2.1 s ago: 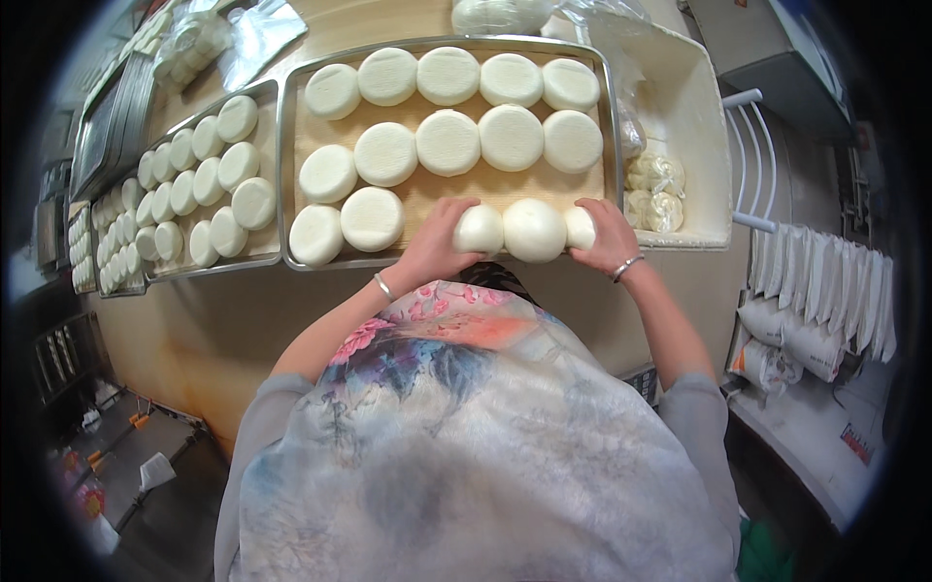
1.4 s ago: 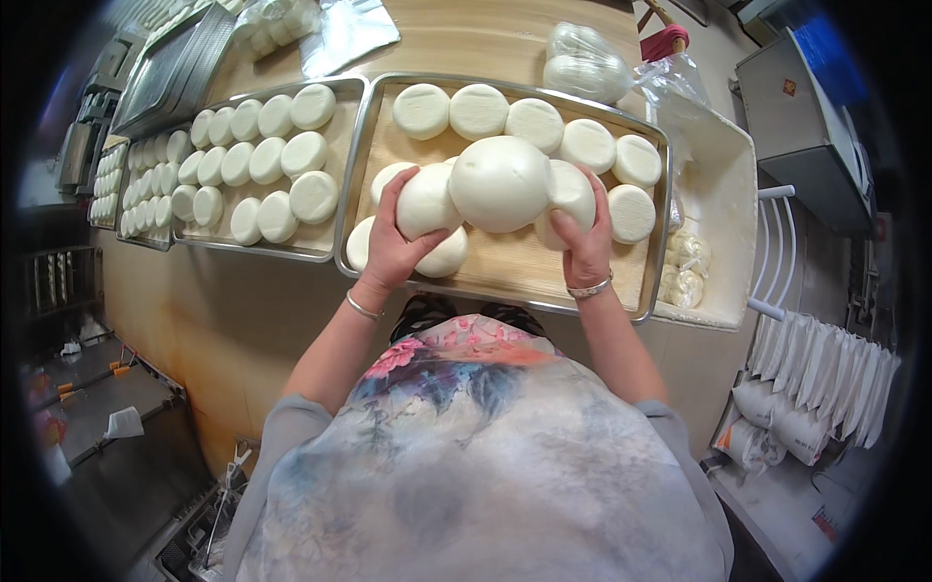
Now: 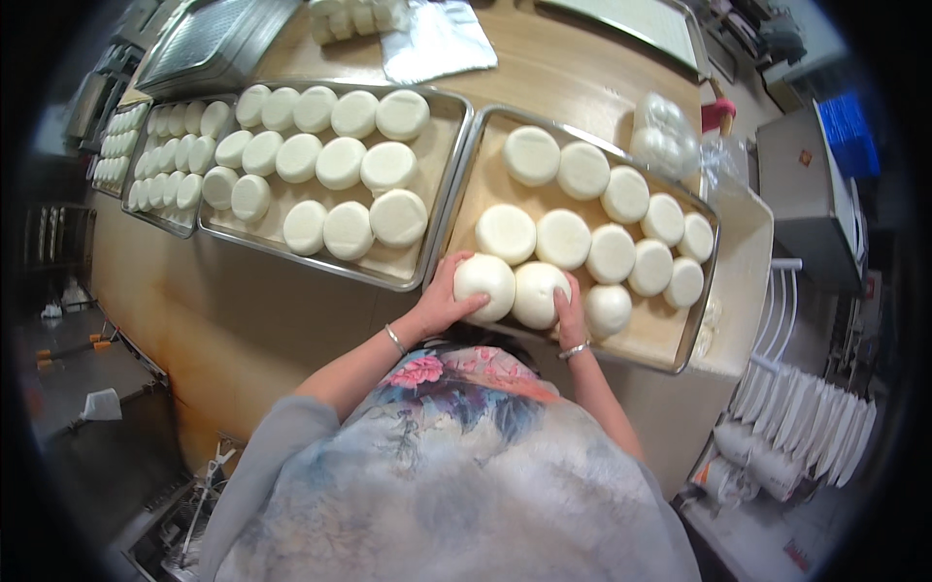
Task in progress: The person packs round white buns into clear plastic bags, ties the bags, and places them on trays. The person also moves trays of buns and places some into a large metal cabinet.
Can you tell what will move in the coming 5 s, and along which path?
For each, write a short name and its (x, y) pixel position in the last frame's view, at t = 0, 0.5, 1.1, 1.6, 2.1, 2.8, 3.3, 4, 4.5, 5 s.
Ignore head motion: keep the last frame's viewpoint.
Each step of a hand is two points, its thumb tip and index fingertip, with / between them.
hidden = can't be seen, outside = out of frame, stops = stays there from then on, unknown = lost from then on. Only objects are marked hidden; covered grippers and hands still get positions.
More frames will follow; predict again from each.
stack of flat plastic bags: (438, 41) (438, 41) (438, 41) (438, 41) (434, 36) (484, 67) (475, 70) (484, 67) stops
clear plastic bag: hidden hidden hidden hidden hidden hidden (476, 79) (400, 73) (332, 71) (354, 181)
left hand: (485, 300)/(469, 257) (475, 299)/(466, 255) (309, 193)/(319, 180) (259, 208)/(267, 195) (275, 193)/(285, 180) (339, 121)/(348, 107) (425, 78)/(430, 66) (379, 66)/(380, 70) (310, 67)/(312, 75) (286, 151)/(293, 142)
right hand: (557, 289)/(561, 272) (554, 293)/(558, 274) (290, 103)/(283, 71) (212, 80)/(219, 65) (376, 67)/(386, 44) (505, 99)/(490, 79) (526, 92)/(523, 87) (431, 98)/(425, 88) (393, 148)/(406, 97) (464, 201)/(459, 194)

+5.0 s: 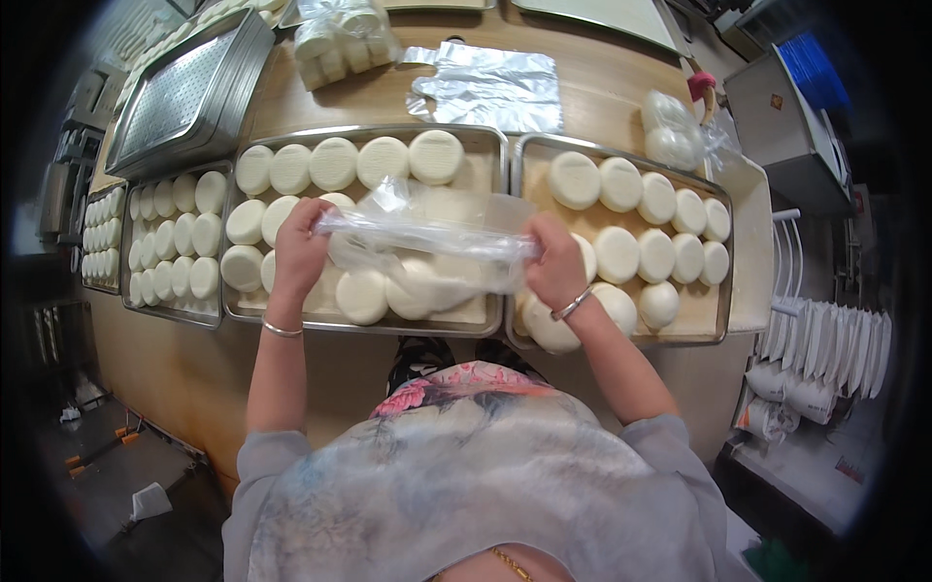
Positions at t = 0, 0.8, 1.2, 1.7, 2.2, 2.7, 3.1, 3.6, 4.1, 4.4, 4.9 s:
pair of round white buns: (580, 317) (580, 317) (580, 317) (570, 306) (580, 329) (612, 332) (601, 324) (617, 353) (619, 359) hidden hidden
round white bun: (658, 304) (658, 304) (658, 304) (658, 304) (658, 304) (658, 304) (658, 304) (582, 309) (624, 329) hidden hidden
pair of round white buns: hidden hidden hidden (573, 282) (585, 298) hidden hidden hidden hidden hidden hidden
clear plastic bag: (427, 244) (640, 286) (604, 309) (570, 308) (584, 321) (621, 329) (628, 319) (613, 335) (636, 348) (616, 354) (592, 319)
left hand: (334, 223)/(341, 212) (581, 301)/(569, 293) (536, 334)/(541, 305) (528, 330)/(536, 280) (551, 291)/(534, 301) (556, 307)/(555, 324) (605, 361)/(609, 305) (596, 352)/(599, 294) (632, 334)/(633, 291) (652, 325)/(649, 310) (584, 283)/(585, 279)
right hand: (540, 243)/(535, 239) (650, 294)/(664, 261) (639, 328)/(643, 278) (599, 329)/(607, 286) (628, 308)/(604, 318) (701, 297)/(705, 278) (680, 290)/(702, 272) (589, 343)/(603, 278) (698, 315)/(680, 326) (653, 360)/(636, 363) (633, 328)/(622, 328)

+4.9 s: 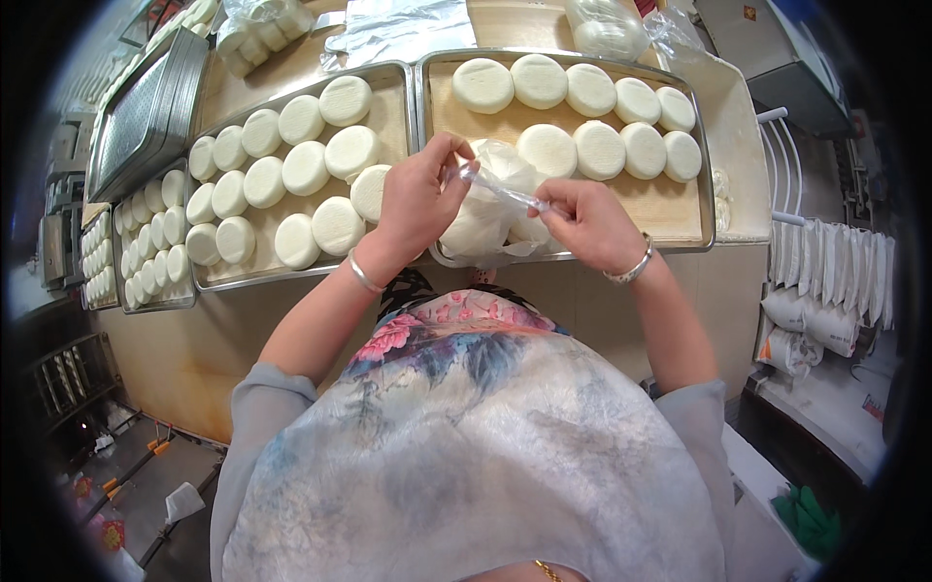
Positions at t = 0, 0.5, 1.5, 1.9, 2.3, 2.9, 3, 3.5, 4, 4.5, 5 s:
clear plastic bag: (491, 211) (502, 213) (509, 219) (507, 227) (527, 231) (542, 219) (544, 220) (523, 221) (517, 220) (516, 221) (513, 234)
left hand: (469, 171)/(471, 167) (475, 151)/(498, 155) (507, 167)/(521, 171) (510, 168)/(523, 178) (527, 177)/(539, 178) (516, 197)/(536, 189) (508, 197)/(531, 191) (496, 201)/(520, 189) (453, 216)/(465, 217) (497, 162)/(515, 168) (508, 150)/(522, 181)
right hand: (549, 217)/(537, 220) (564, 195)/(556, 191) (558, 222)/(557, 208) (559, 215)/(556, 195) (561, 207)/(559, 203) (588, 172)/(588, 163) (583, 178)/(583, 175) (590, 162)/(578, 166) (589, 179)/(582, 185) (569, 186)/(557, 196) (548, 183)/(537, 186)

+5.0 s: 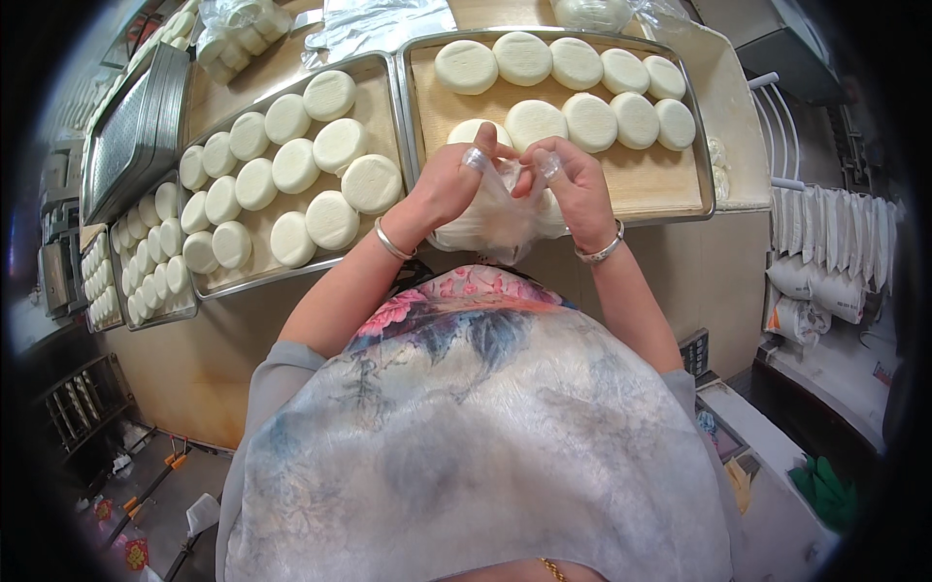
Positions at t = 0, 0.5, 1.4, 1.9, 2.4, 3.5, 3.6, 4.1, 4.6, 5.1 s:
clear plastic bag: (502, 215) (506, 217) (538, 203) (494, 198) (494, 195) (518, 199) (511, 201) (525, 222) (495, 205) (491, 201)
left hand: (490, 129)/(510, 161) (516, 157)/(523, 162) (495, 179)/(504, 187) (450, 225)/(438, 228) (428, 239)/(448, 235) (476, 230)/(480, 169) (486, 240)/(497, 170) (550, 252)/(581, 194) (454, 239)/(455, 234) (434, 220)/(446, 224)
right hand: (535, 160)/(523, 164) (542, 220)/(549, 204) (629, 174)/(620, 168) (521, 233)/(513, 181) (518, 214)/(533, 167) (627, 198)/(595, 218) (606, 197)/(588, 229) (577, 213)/(565, 253) (562, 181)/(570, 177) (582, 169)/(571, 177)

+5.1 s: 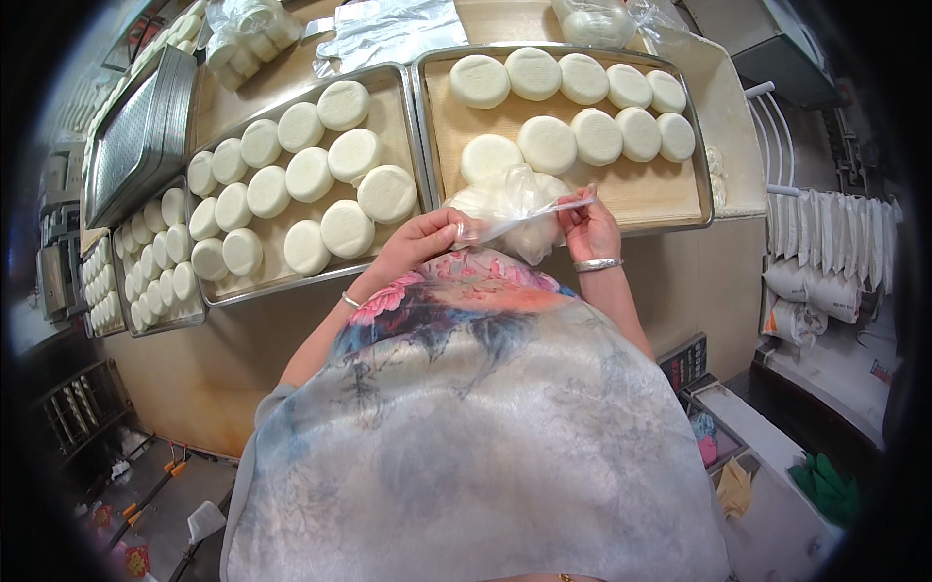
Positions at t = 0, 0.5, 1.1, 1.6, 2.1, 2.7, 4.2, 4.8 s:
clear plastic bag: (510, 214) (521, 226) (508, 220) (520, 192) outside stops
pair of round white buns: (520, 153) (520, 153) (520, 153) (520, 153) (520, 153) (520, 153) (605, 124) (614, 136)
round white bun: (674, 137) (674, 137) (674, 137) (674, 137) (668, 141) (663, 145) (662, 178) (663, 186)
pair of round white buns: (616, 135) (616, 135) (616, 135) (616, 135) (616, 135) (616, 135) (616, 135) (603, 152)
left hand: (457, 232)/(467, 236) (478, 217)/(511, 183) (450, 242)/(453, 255) (440, 184)/(456, 153) (446, 201)/(456, 190) (583, 129)/(569, 116) (600, 155)/(567, 122) (602, 136)/(572, 126)
right hand: (592, 182)/(581, 190) (550, 207)/(549, 198) (566, 200)/(564, 192) (572, 122)/(570, 140) (537, 12)/(527, 20) (668, 129)/(671, 133) (659, 172)/(666, 147) (651, 133)/(639, 126)

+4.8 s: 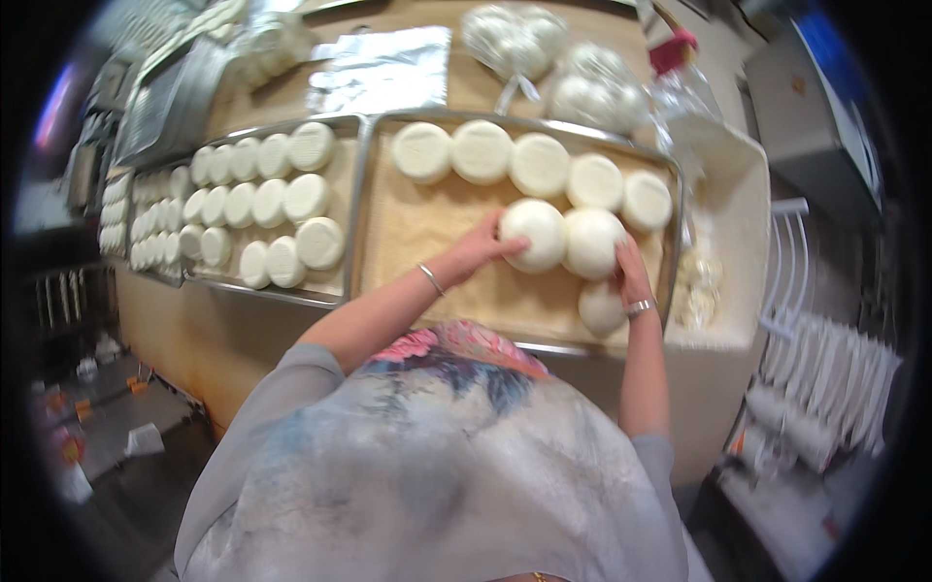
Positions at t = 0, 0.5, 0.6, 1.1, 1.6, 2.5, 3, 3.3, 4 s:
pair of round white buns: (562, 239) (517, 274) stops
pair of round white buns: (541, 255) (526, 266) hidden hidden hidden hidden hidden hidden hidden
clear plastic bag: hidden hidden hidden hidden hidden (374, 79) (386, 70) (396, 111) (377, 243)
left hand: (532, 242)/(519, 217) (464, 299)/(454, 251) (441, 287)/(435, 243) (270, 197)/(272, 181) (234, 251)/(236, 238) (346, 99)/(351, 83) (342, 79)/(354, 80) (372, 126)/(392, 135) (353, 174)/(361, 178)
right hand: (617, 242)/(612, 228) (585, 284)/(586, 255) (584, 258)/(583, 234) (252, 121)/(237, 96) (166, 152)/(169, 131) (408, 84)/(400, 78) (416, 89)/(398, 73) (408, 144)/(393, 134) (480, 257)/(501, 203)

